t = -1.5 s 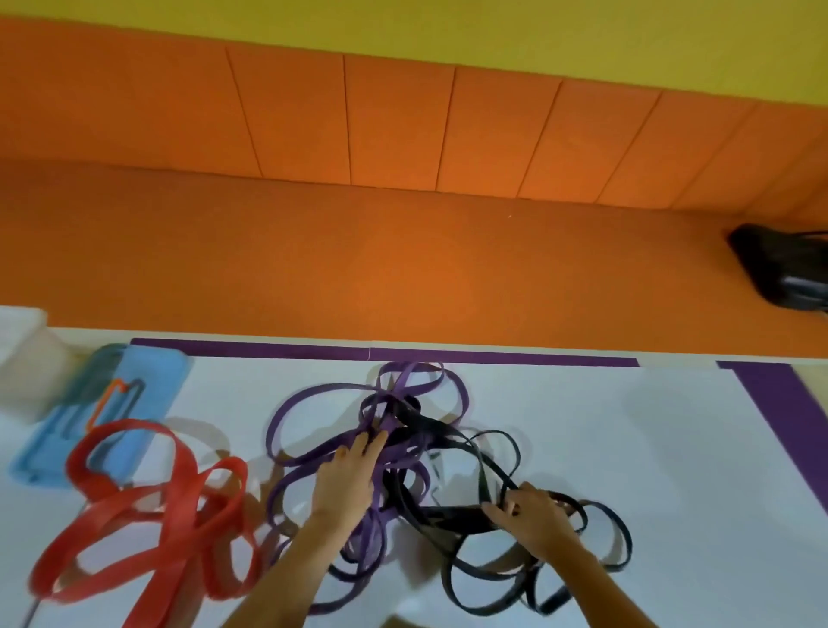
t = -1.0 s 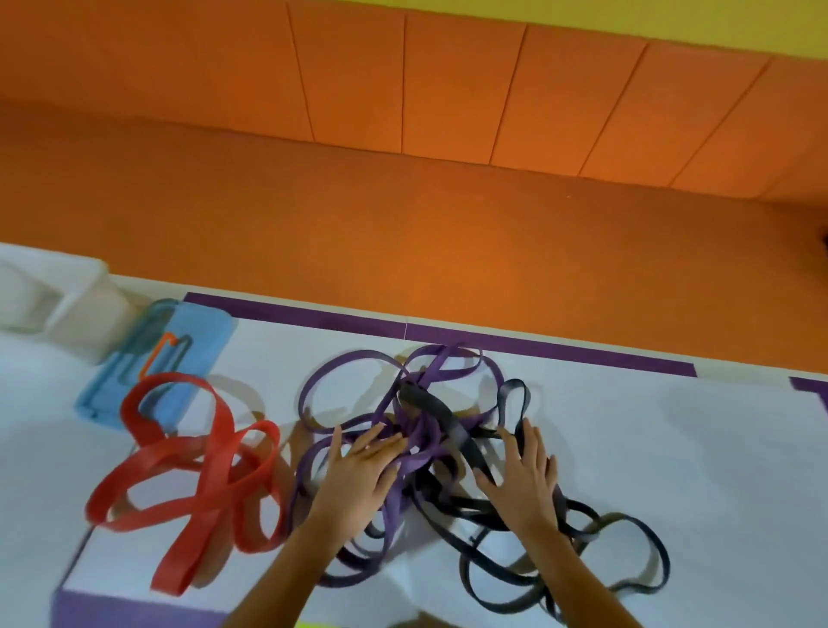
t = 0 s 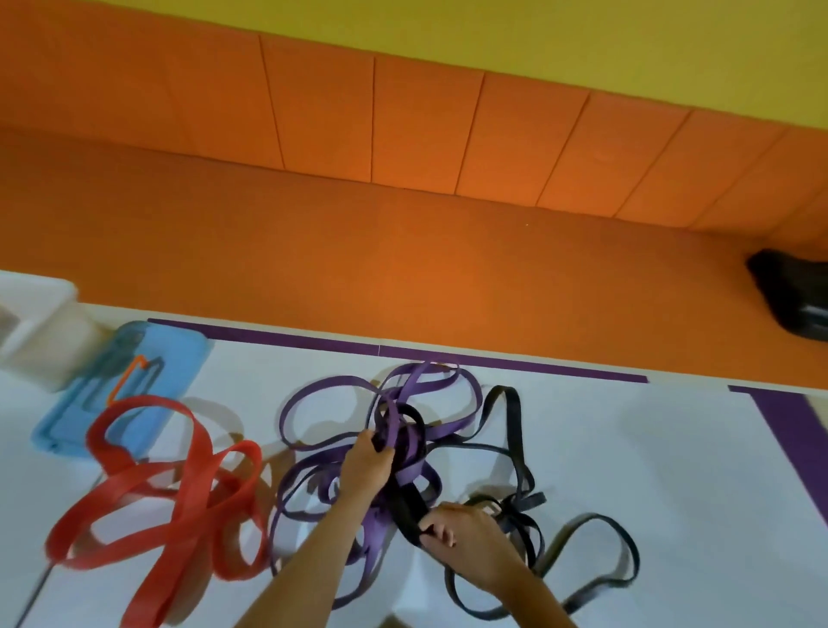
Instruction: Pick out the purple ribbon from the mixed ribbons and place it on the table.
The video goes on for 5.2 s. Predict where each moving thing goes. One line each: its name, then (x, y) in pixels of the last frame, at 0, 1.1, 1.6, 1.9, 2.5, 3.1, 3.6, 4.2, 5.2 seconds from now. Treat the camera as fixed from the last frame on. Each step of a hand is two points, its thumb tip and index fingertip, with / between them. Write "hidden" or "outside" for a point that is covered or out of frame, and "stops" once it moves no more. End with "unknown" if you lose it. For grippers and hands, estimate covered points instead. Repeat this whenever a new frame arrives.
purple ribbon: (382, 447) (379, 459) (386, 461) (396, 449) (403, 444) (419, 438) (410, 443) (415, 439) (422, 433)
black ribbon: (498, 505) (476, 510) (460, 523) (466, 521) (467, 524) (470, 517) (467, 520) (448, 514) (460, 507)
left hand: (387, 448)/(383, 447) (372, 471)/(369, 443) (334, 456)/(351, 432) (368, 435)/(366, 414) (369, 432)/(366, 416) (392, 533)/(383, 439) (404, 494)/(362, 414) (382, 474)/(420, 464) (381, 471)/(374, 442)
right hand: (425, 536)/(426, 528) (388, 469)/(397, 466) (427, 438)/(418, 448) (429, 372)/(429, 402) (438, 405)/(441, 417) (503, 378)/(491, 380) (463, 377)/(437, 389) (462, 403)/(443, 410) (480, 393)/(477, 382)

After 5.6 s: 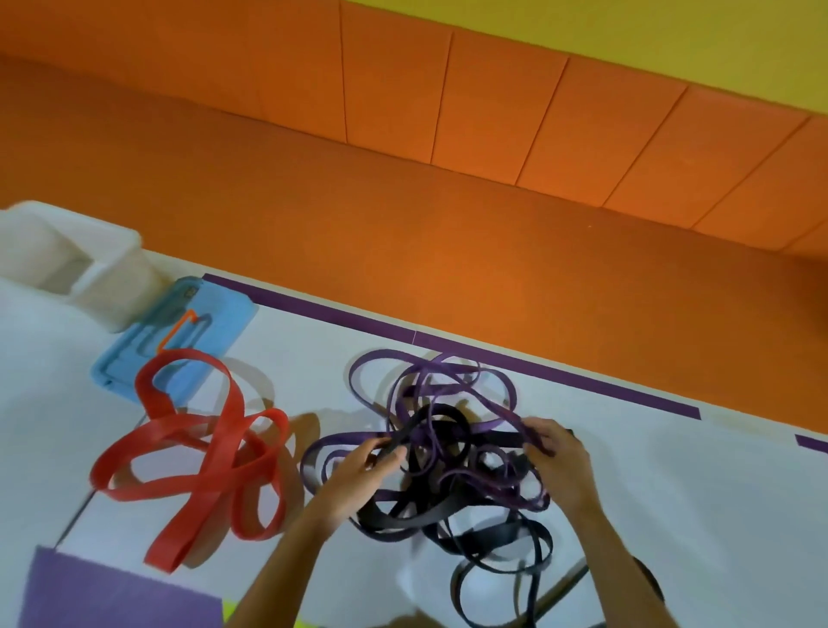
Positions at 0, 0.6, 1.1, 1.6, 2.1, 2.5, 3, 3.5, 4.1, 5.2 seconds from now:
purple ribbon: (433, 434) (434, 429) (437, 431) (428, 434) (431, 421) (440, 406) (416, 415) (425, 441) (431, 438) (421, 433)
black ribbon: (472, 511) (475, 511) (478, 526) (486, 534) (477, 513) (479, 509) (491, 529) (519, 564) (551, 554) (535, 529)
left hand: (403, 448)/(400, 446) (393, 435)/(381, 414) (406, 435)/(389, 412) (416, 451)/(398, 413) (354, 409)/(358, 399) (362, 418)/(360, 404) (463, 521)/(468, 475) (542, 576)/(550, 544) (527, 513)/(527, 447) (422, 438)/(405, 436)
right hand: (530, 450)/(518, 431) (452, 474)/(440, 445) (471, 450)/(477, 429) (501, 416)/(482, 397) (564, 388)/(573, 365) (614, 351)/(629, 309) (488, 431)/(474, 407) (509, 502)/(495, 481) (575, 569)/(550, 532) (567, 480)/(557, 467)

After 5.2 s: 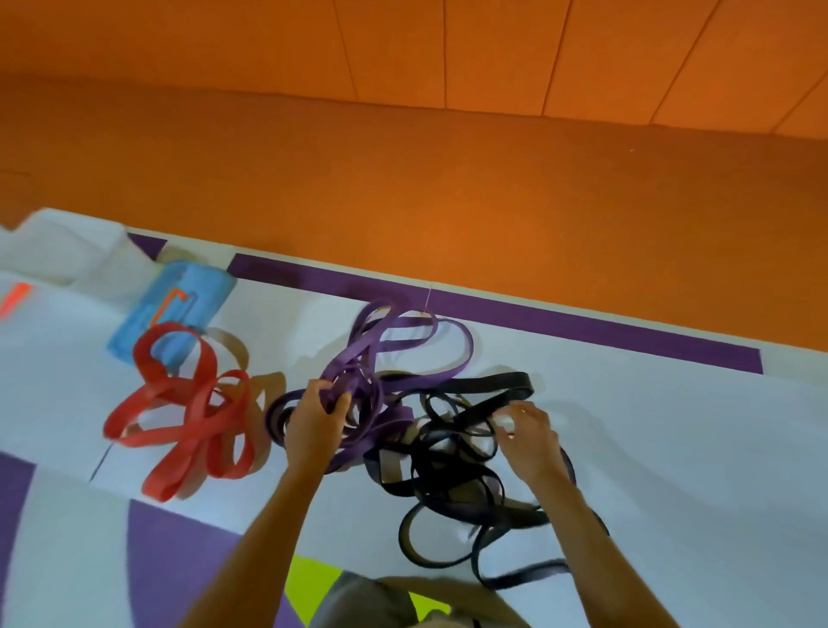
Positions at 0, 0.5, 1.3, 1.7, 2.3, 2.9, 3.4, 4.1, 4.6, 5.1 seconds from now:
purple ribbon: (362, 386) (365, 382) (329, 382) (334, 385) (355, 389) (351, 383) (350, 380) (355, 375) (354, 379) (357, 384)
black ribbon: (466, 473) (469, 463) (460, 452) (469, 461) (477, 466) (466, 471) (452, 468) (454, 458) (459, 440) (450, 447)
left hand: (345, 390)/(332, 388) (368, 429)/(347, 400) (303, 416)/(296, 401) (311, 427)/(304, 407) (343, 437)/(322, 381) (382, 448)/(385, 429) (363, 438)/(360, 427) (323, 390)/(292, 365) (389, 372)/(375, 358) (365, 363)/(367, 372)
right hand: (502, 426)/(497, 414) (401, 428)/(398, 407) (370, 437)/(381, 440) (372, 462)/(380, 453) (447, 455)/(467, 428) (385, 455)/(399, 429) (390, 434)/(387, 426) (393, 407)/(393, 399) (439, 366)/(451, 355) (455, 386)/(464, 348)

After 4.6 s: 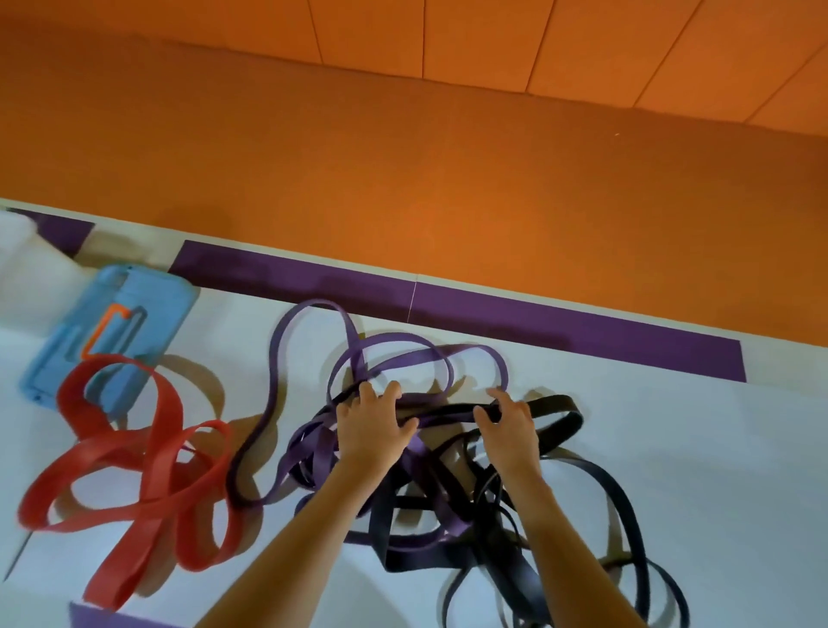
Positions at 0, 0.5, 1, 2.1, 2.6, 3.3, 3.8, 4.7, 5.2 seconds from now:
purple ribbon: (369, 421) (372, 427) (365, 440) (342, 467) (348, 474) (355, 438) (368, 431) (358, 431) (340, 449)
black ribbon: (511, 499) (502, 508) (498, 539) (486, 585) (495, 595) (508, 553) (522, 540) (526, 532) (551, 554)
left hand: (418, 414)/(396, 395) (385, 404)/(388, 414) (388, 462)/(372, 464) (330, 460)/(345, 443) (327, 437)/(337, 425) (396, 498)/(403, 467) (404, 524)/(413, 477) (344, 470)/(364, 428) (291, 456)/(287, 416)
right hand: (479, 405)/(489, 387) (495, 425)/(504, 379) (493, 458)/(483, 450) (492, 492)/(512, 441) (480, 507)/(456, 496) (464, 507)/(460, 481) (458, 510)/(457, 451) (580, 525)/(582, 524) (471, 521)/(466, 502)

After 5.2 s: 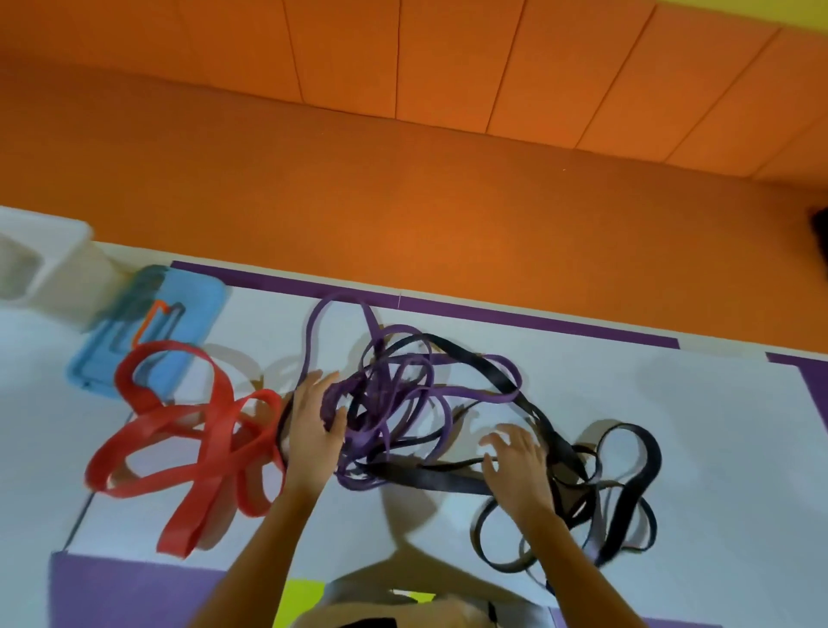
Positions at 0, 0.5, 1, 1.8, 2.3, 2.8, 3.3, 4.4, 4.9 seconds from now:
purple ribbon: (382, 399) (383, 395) (386, 394) (391, 394) (395, 396) (381, 376) stops
black ribbon: (550, 473) (536, 476) (532, 472) (538, 482) (538, 480) (529, 488) (514, 465) (464, 465) (445, 447)
left hand: (341, 407)/(338, 373) (327, 419)/(342, 405) (349, 383)/(338, 383) (374, 415)/(360, 382) (382, 399)/(372, 370) (416, 466)/(437, 408) (367, 379)/(383, 372) (412, 488)/(436, 422) (380, 398)/(387, 375)
right hand: (487, 454)/(480, 442) (409, 492)/(411, 479) (416, 484)/(423, 475) (424, 505)/(432, 472) (487, 513)/(495, 492) (428, 427)/(408, 414) (494, 470)/(495, 475) (428, 439)/(431, 414) (435, 486)/(449, 442)

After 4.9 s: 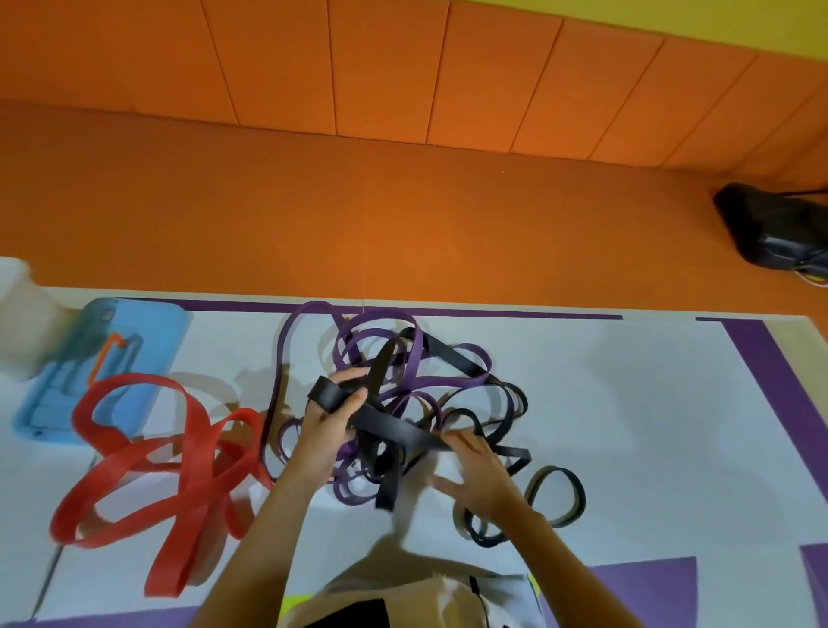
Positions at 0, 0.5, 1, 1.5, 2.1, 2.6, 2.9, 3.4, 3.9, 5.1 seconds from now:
purple ribbon: (365, 378) (365, 378) (365, 378) (365, 378) (365, 378) (365, 377) (362, 380) (378, 369) (374, 368) (425, 378)
black ribbon: (433, 434) (425, 424) (413, 447) (415, 452) (430, 454) (453, 447) (454, 453) (452, 452) (438, 461) (422, 475)
left hand: (366, 395)/(370, 372) (338, 374)/(333, 353) (394, 423)/(398, 404) (386, 430)/(384, 427) (389, 430)/(386, 431) (432, 431)/(428, 410) (426, 437)/(405, 390) (408, 436)/(384, 391) (402, 452)/(386, 415) (369, 462)/(335, 419)
right hand: (429, 474)/(436, 431) (485, 454)/(493, 432) (416, 438)/(417, 440) (468, 430)/(462, 419) (529, 437)/(520, 422) (436, 353)/(424, 349) (454, 361)/(445, 359) (474, 348)/(463, 345) (484, 344)/(472, 335) (590, 321)/(582, 303)

